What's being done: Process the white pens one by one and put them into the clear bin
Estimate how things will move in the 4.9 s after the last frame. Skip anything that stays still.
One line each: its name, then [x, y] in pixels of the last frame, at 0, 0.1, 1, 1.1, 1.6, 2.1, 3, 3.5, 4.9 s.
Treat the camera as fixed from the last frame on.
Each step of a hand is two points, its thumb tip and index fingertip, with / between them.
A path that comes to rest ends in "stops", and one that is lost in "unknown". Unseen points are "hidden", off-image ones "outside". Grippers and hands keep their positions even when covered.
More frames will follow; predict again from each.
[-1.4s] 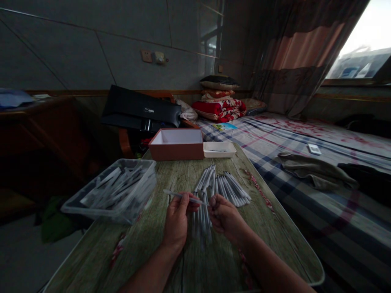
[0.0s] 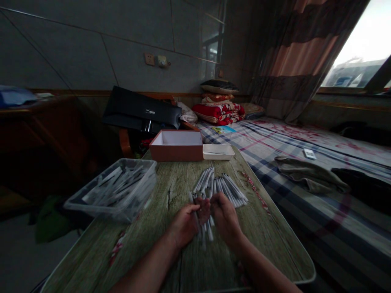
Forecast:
white pen: [197, 220] [200, 222] [163, 186] [142, 172] [124, 168] hidden hidden hidden hidden
white pen: hidden hidden hidden hidden hidden hidden [195, 181] [191, 184] [190, 205]
left hand: [200, 206]/[200, 201] [203, 208]/[204, 204] [172, 181]/[173, 181] [154, 170]/[155, 169] [126, 168]/[131, 166] [148, 166]/[156, 164] [200, 182]/[197, 179] [195, 187]/[193, 184] [193, 205]/[198, 207]
right hand: [213, 208]/[210, 207] [211, 211]/[205, 211] [214, 208]/[209, 202] [214, 208]/[209, 202] [213, 212]/[207, 204] [215, 211]/[209, 205] [215, 212]/[209, 206] [213, 207]/[209, 204] [200, 218]/[194, 221]

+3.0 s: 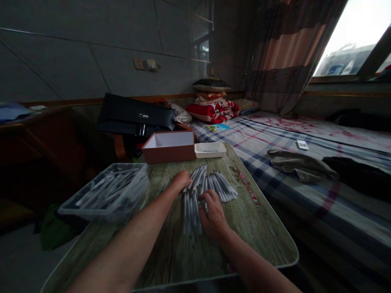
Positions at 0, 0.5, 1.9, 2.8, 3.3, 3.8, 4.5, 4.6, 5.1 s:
white pen: [189, 180] [183, 183] [178, 202] [177, 202] [178, 225] [176, 217] [177, 200] stops
left hand: [193, 181]/[191, 177] [187, 185]/[186, 182] [180, 202]/[186, 204] [177, 199]/[181, 202] [185, 207]/[188, 199] [185, 206]/[189, 208] [179, 197]/[183, 198] stops
right hand: [204, 207]/[197, 202] [202, 202]/[198, 200] [186, 214]/[183, 217] [185, 216]/[187, 230] [199, 200]/[200, 205] [197, 196]/[203, 210] [195, 198]/[195, 206] [196, 196]/[197, 210] [196, 198]/[198, 206]

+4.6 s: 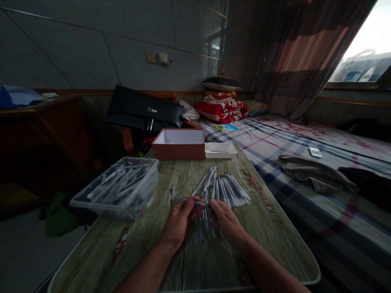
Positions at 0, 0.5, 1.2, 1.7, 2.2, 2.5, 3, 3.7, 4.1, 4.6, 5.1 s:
white pen: [191, 202] [189, 201] [190, 201] [185, 199] [174, 197] [172, 201] [192, 210] [196, 224] [189, 219] [133, 186] [132, 169]
thin rod tool with white handle: hidden hidden hidden hidden [207, 218] [202, 237] hidden hidden hidden hidden hidden
left hand: [193, 199]/[197, 200] [193, 199]/[195, 199] [192, 199]/[195, 200] [188, 197]/[191, 198] [177, 194]/[179, 192] [174, 197]/[174, 191] [195, 204]/[196, 204] [197, 207]/[200, 206] [192, 203]/[195, 208] [144, 170]/[147, 175] [143, 156]/[143, 163]
right hand: [210, 199]/[210, 213] [210, 200]/[211, 209] [208, 202]/[209, 212] [208, 204]/[210, 211] [208, 215]/[207, 220] [211, 241]/[215, 244] [199, 219]/[201, 222] [204, 216]/[197, 205] [213, 202]/[211, 195] [215, 203]/[210, 199] [216, 203]/[211, 199]

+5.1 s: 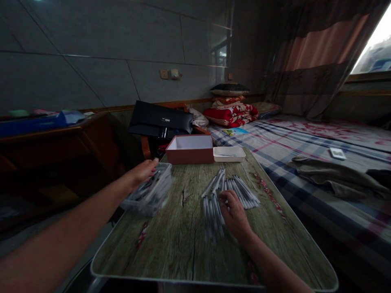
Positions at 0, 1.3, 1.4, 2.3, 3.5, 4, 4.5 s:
white pen: [210, 186] [202, 183] [206, 187] [208, 203] [207, 202] [206, 201] [199, 201]
left hand: [159, 160]/[159, 166] [204, 187]/[206, 185] [207, 190]/[210, 189] [212, 204]/[215, 204] [210, 203]/[212, 203] [207, 202]/[208, 201] [199, 195]/[201, 196]
right hand: [224, 204]/[219, 200] [226, 198]/[223, 197] [225, 196]/[220, 198] [212, 209]/[209, 213] [213, 209]/[206, 207] [211, 209]/[204, 211] [218, 202]/[215, 210]

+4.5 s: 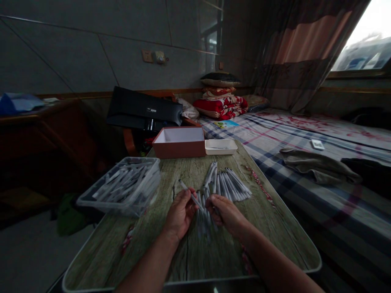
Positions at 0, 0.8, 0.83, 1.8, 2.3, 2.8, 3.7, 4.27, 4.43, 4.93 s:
white pen: [192, 197] [195, 213] [195, 213] [192, 198] [192, 199] [193, 199] [189, 199] [187, 199] [198, 203] [195, 207]
left hand: [192, 191]/[193, 192] [201, 202]/[206, 204] [201, 202]/[206, 203] [197, 196]/[199, 196] [198, 197]/[200, 197] [198, 196]/[200, 197] [194, 196]/[197, 199] [188, 192]/[193, 194] [200, 198]/[202, 201] [199, 199]/[203, 196]
right hand: [211, 197]/[209, 205] [215, 191]/[220, 207] [215, 191]/[220, 207] [211, 196]/[215, 209] [211, 199]/[213, 201] [212, 196]/[211, 201] [207, 205]/[210, 210] [210, 213]/[215, 217] [204, 212]/[208, 217] [216, 202]/[213, 197]

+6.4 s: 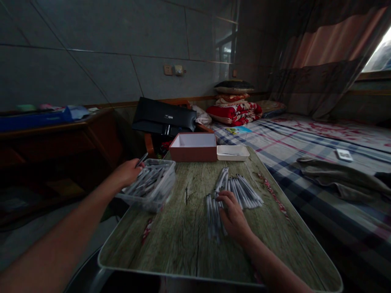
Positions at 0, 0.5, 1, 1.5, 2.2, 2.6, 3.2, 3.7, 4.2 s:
white pen: [139, 163] [142, 171] hidden hidden hidden hidden hidden hidden hidden
white pen: hidden hidden [217, 181] [219, 181] [202, 197] [205, 195] [199, 225] [208, 204] [209, 203]
left hand: [144, 170]/[146, 170] [143, 169]/[148, 166] [205, 186]/[207, 185] [217, 187]/[219, 184] [200, 193]/[199, 193] [209, 195]/[209, 195] [213, 212]/[214, 207] [212, 202]/[213, 204] [212, 201]/[219, 205]
right hand: [223, 210]/[216, 202] [222, 211]/[215, 204] [220, 216]/[213, 215] [221, 214]/[215, 211] [217, 207]/[214, 210] [219, 205]/[214, 214] [217, 206]/[217, 204] [217, 211]/[214, 214] [217, 210]/[219, 217]

